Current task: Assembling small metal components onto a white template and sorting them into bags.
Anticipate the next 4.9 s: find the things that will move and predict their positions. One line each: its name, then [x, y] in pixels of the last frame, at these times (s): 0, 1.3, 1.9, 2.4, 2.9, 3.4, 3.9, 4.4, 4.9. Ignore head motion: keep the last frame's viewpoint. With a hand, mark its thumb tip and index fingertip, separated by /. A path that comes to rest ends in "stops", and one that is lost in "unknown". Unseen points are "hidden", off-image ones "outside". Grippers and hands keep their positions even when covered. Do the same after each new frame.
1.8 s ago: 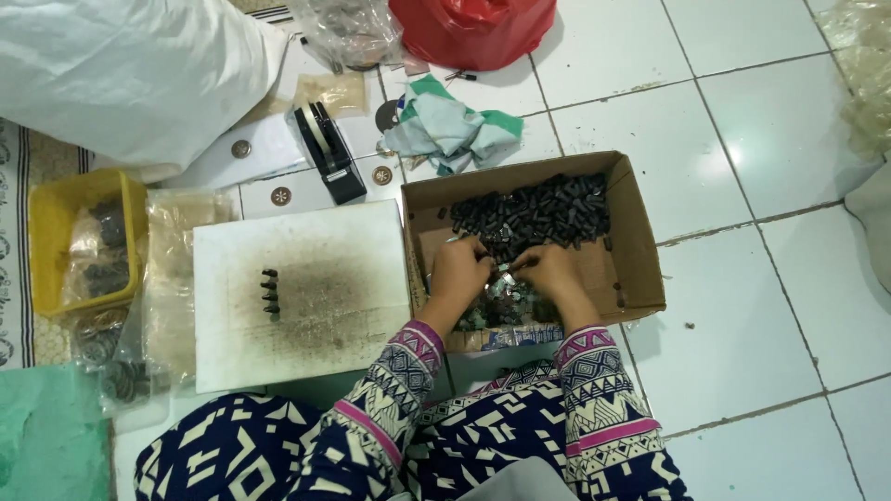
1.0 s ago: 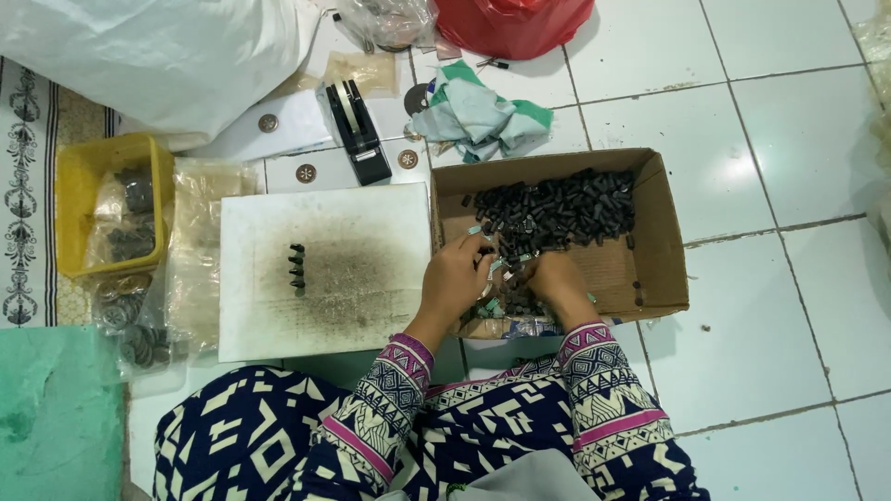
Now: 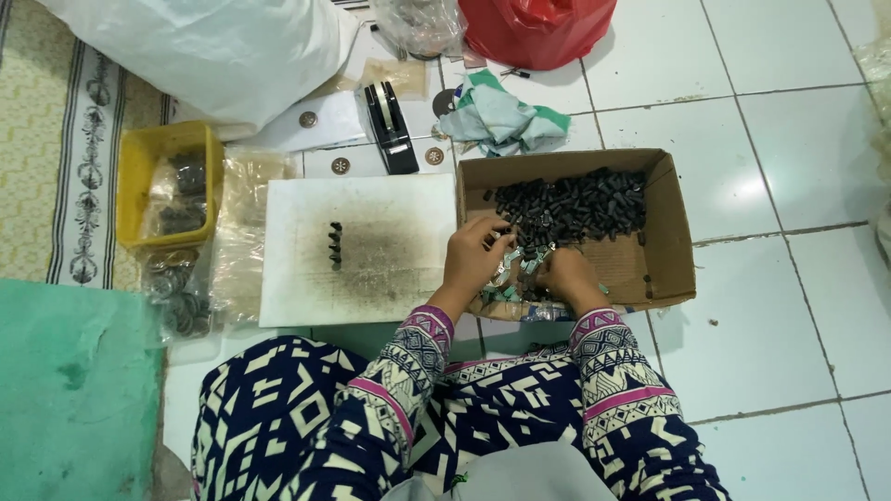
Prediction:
small black plastic piece: [496, 234] [398, 310] [389, 290] [374, 281] [326, 205] [334, 210] stops
left hand: [509, 237]/[507, 225] [399, 317]/[395, 300] [386, 300]/[381, 282] [371, 289]/[366, 274] [314, 215]/[312, 197] [312, 211]/[315, 191] [317, 214]/[323, 193] [288, 206]/[291, 185] [510, 245]/[520, 234]
right hand: [537, 278]/[543, 280] [402, 313]/[409, 309] [384, 295]/[391, 289] [369, 280]/[376, 278] [331, 208]/[335, 198] [338, 208]/[334, 201] [339, 211]/[337, 201] [413, 212]/[409, 197] [596, 250]/[600, 239]

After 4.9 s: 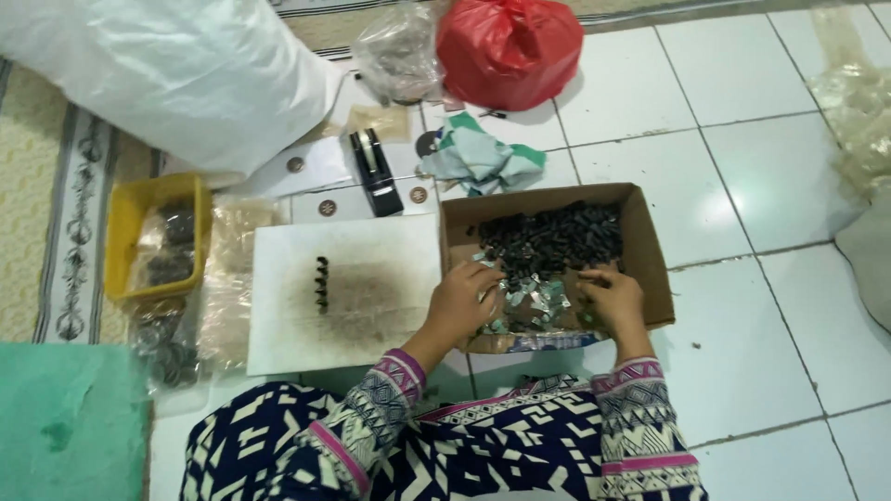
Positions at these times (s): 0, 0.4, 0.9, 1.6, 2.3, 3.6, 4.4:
small black plastic piece: hidden hidden hidden [504, 292] hidden [485, 322] [377, 376]
left hand: [494, 287]/[503, 276] [520, 291]/[526, 283] [535, 279]/[536, 261] [509, 292]/[511, 282] [487, 330]/[488, 327] [502, 325]/[490, 308] [396, 369]/[390, 351]
right hand: [580, 284]/[583, 273] [545, 276]/[553, 283] [531, 269]/[544, 272] [537, 290]/[543, 281] [526, 313]/[521, 308] [512, 302]/[514, 297] [396, 362]/[402, 358]

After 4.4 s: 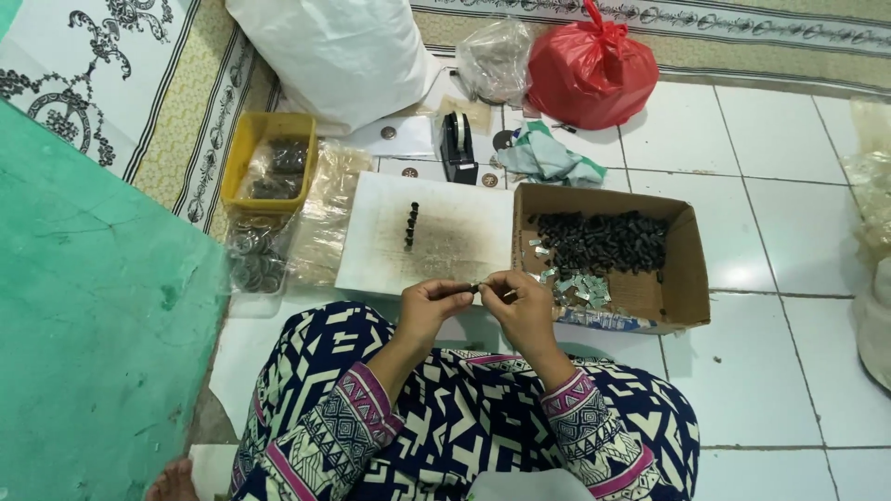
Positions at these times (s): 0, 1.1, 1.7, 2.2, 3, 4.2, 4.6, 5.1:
small black plastic piece: [469, 288] [460, 272] [426, 247] [420, 243] stops
small metal clip: [477, 287] [468, 270] hidden hidden hidden hidden hidden hidden
left hand: [475, 295]/[468, 283] [461, 279]/[456, 267] [424, 263]/[422, 258] [426, 266]/[419, 254] [491, 279]/[495, 270] [565, 274]/[558, 265] [563, 264]/[564, 260] [551, 266]/[555, 260]
right hand: [479, 286]/[484, 285] [466, 282]/[469, 266] [428, 247]/[432, 240] [421, 247]/[423, 239] [559, 269]/[559, 256] [594, 272]/[592, 265] [590, 274]/[588, 266] [580, 278]/[579, 269]

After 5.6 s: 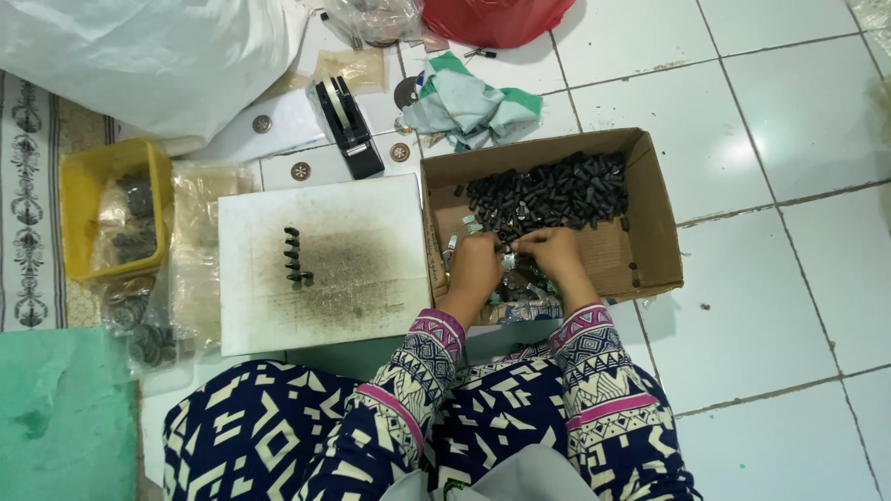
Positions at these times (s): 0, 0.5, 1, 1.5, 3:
small black plastic piece: [501, 248] [465, 278] [378, 351] [352, 356] [332, 290]
small metal clip: hidden [485, 266] [382, 351] hidden hidden
left hand: [493, 256]/[493, 250] [468, 281]/[468, 271] [387, 370]/[379, 342] [364, 363]/[358, 341] [301, 313]/[305, 297]
right hand: [515, 248]/[519, 243] [487, 268]/[488, 263] [384, 354]/[388, 342] [351, 361]/[352, 356] [333, 296]/[339, 281]

